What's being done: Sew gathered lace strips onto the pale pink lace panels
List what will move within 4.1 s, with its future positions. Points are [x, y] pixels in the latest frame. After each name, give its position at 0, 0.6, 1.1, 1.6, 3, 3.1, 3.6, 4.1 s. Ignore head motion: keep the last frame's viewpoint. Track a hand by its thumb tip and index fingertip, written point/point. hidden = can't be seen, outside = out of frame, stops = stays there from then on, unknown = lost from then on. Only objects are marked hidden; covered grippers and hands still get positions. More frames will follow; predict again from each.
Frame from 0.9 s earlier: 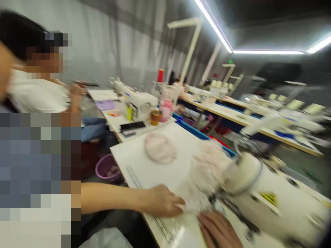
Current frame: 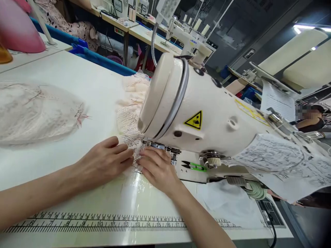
pale pink lace panel: [133, 147] [134, 165] [133, 166] [135, 163] [133, 153] [133, 153] [134, 150] [136, 151]
left hand: [128, 155]/[126, 162] [130, 160]/[144, 152] [129, 160]/[144, 150] [132, 161]/[144, 152] [124, 153]/[141, 148] [124, 154]/[141, 148] [127, 157]/[139, 148] [134, 162]/[141, 149]

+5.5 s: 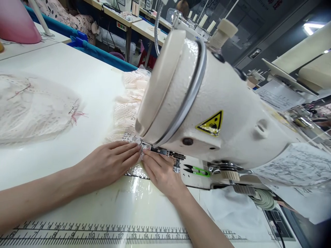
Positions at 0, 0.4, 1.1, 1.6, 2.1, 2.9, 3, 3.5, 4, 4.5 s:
pale pink lace panel: [132, 143] [134, 142] [133, 147] [133, 146] [132, 150] [130, 155] [130, 154] [131, 156] [131, 149] [125, 137]
left hand: [132, 160]/[142, 155] [129, 157]/[138, 157] [126, 159]/[123, 167] [128, 166]/[128, 170] [126, 169]/[144, 155] [124, 165]/[143, 153] [125, 165]/[143, 153] [127, 165]/[143, 151] [127, 164]/[144, 152] [130, 165]/[144, 157]
right hand: [145, 160]/[140, 160] [143, 158]/[139, 160] [131, 172]/[131, 172] [132, 171]/[131, 177] [138, 168]/[131, 173] [138, 168]/[132, 176] [139, 167]/[132, 176] [146, 165]/[139, 171] [147, 161]/[143, 165] [150, 159]/[144, 163]

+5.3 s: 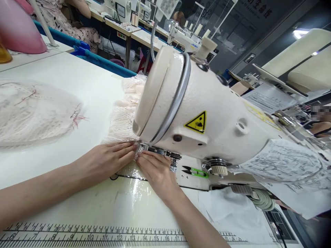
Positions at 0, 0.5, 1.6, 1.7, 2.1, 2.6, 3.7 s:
left hand: [125, 157]/[136, 154] [122, 157]/[140, 152] [130, 159]/[142, 150] [130, 158]/[141, 149] [125, 156]/[139, 154] [128, 158]/[142, 150] [133, 158]/[140, 147]
right hand: [142, 158]/[136, 161] [144, 155]/[138, 156] [146, 151]/[142, 151] [146, 151]/[141, 151] [145, 156]/[143, 152] [141, 160]/[140, 153] [144, 157]/[142, 153]

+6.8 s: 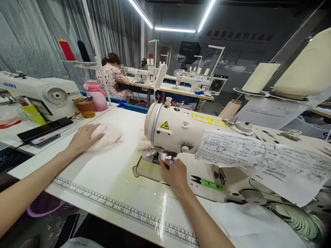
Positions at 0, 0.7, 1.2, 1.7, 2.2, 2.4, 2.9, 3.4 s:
pale pink lace panel: [105, 136] [105, 134] [90, 130] [112, 179] [138, 181] [137, 180] [139, 179] [140, 179]
left hand: [105, 132]/[101, 126] [112, 137]/[111, 140] [91, 113]/[90, 115] [138, 150]/[134, 159] [154, 175]/[157, 163] [152, 173]/[156, 161] stops
right hand: [161, 159]/[165, 170] [161, 159]/[165, 171] [161, 159]/[165, 172] [162, 159]/[167, 172] [163, 165]/[156, 161] [163, 165]/[157, 161] [164, 167]/[159, 160] [164, 166]/[160, 161]

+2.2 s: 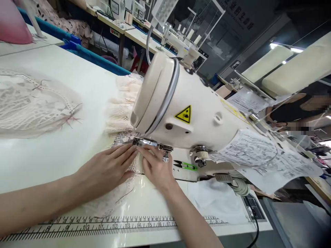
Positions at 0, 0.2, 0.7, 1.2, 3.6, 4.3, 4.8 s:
pale pink lace panel: [111, 183] [111, 182] [113, 177] [114, 176] [132, 156] [132, 155] [126, 158]
left hand: [136, 170]/[139, 152] [133, 168]/[138, 150] [133, 165]/[139, 148] [133, 164]/[138, 148] [129, 172]/[125, 164] [123, 156]/[123, 153] [125, 172]/[123, 169]

